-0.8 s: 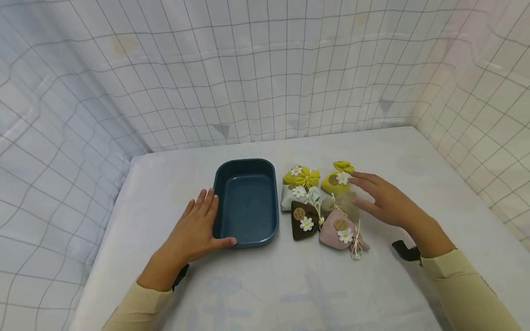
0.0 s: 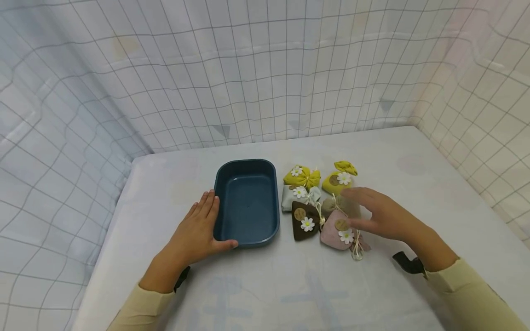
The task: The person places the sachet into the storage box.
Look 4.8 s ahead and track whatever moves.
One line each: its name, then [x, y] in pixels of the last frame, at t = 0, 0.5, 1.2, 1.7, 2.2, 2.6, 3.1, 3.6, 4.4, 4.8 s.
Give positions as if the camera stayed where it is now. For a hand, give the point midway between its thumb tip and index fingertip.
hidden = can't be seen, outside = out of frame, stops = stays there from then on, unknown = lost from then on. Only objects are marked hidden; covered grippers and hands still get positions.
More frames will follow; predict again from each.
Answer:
pink sachet with white flower: [339, 232] [339, 232] [339, 232] [339, 232] [337, 233] [337, 233] [338, 232] [338, 229] [333, 213] [327, 205]
right hand: [336, 210] [333, 219] [327, 226] [325, 229] [323, 235] [322, 234] [324, 233] [324, 230] [320, 213] [314, 205]

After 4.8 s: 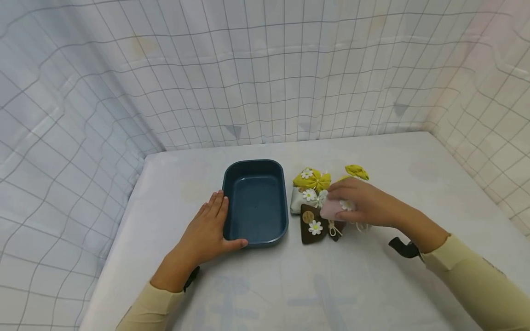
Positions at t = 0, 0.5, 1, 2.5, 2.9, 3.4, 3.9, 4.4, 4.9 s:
pink sachet with white flower: [338, 209] [330, 198] [317, 192] [289, 180] [281, 177] [270, 179] [265, 182] [265, 183] [267, 186]
right hand: [324, 208] [315, 197] [302, 191] [276, 180] [267, 177] [256, 180] [250, 182] stops

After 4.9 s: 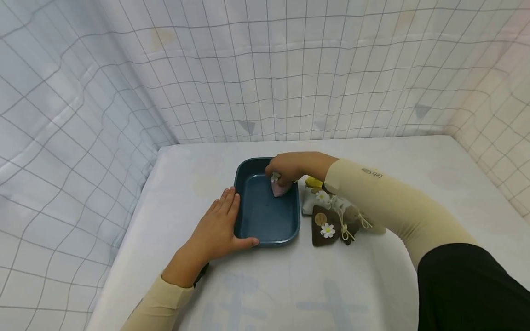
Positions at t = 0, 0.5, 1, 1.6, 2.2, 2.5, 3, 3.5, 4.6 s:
right hand: [264, 182] [268, 178] [285, 179] [305, 177] [315, 191] [317, 199] [318, 208] [316, 221] [310, 234]

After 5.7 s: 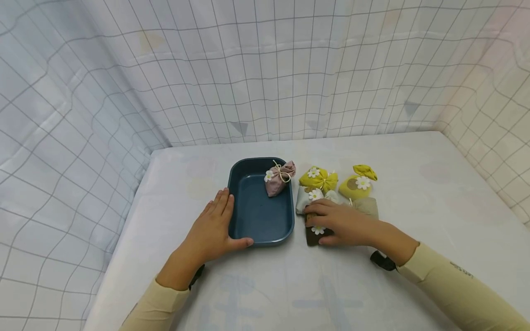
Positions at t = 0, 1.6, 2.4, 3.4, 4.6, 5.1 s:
dark brown sachet with white flower: [319, 229] [319, 207] [317, 197] [311, 187] [294, 187] [286, 190]
right hand: [304, 235] [305, 214] [303, 202] [297, 190] [279, 189] [271, 194]

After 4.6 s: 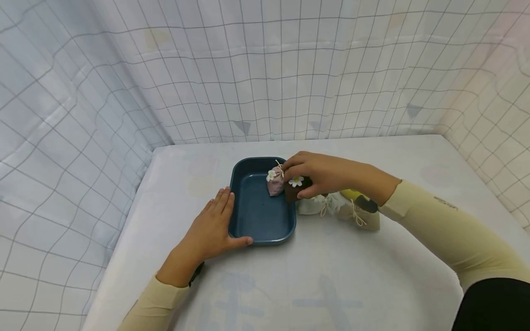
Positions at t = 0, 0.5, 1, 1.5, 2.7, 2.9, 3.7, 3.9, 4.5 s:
dark brown sachet with white flower: [297, 187] [289, 190] [283, 192] [276, 192] [260, 184] [256, 184] [252, 184] [252, 184] [255, 188]
right hand: [282, 189] [274, 194] [268, 195] [262, 195] [245, 184] [242, 186] [238, 185] stops

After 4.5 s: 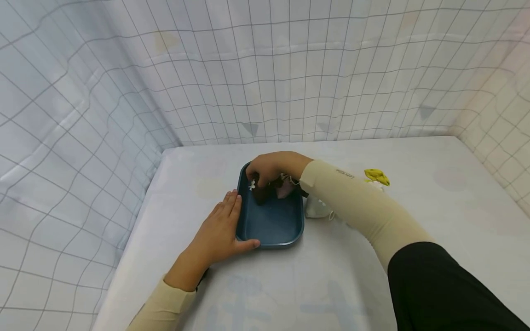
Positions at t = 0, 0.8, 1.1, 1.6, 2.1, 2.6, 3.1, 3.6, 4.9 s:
right hand: [246, 185] [244, 186] [244, 190] [248, 188] [246, 184] [263, 171] [295, 169] [309, 179] [304, 201]

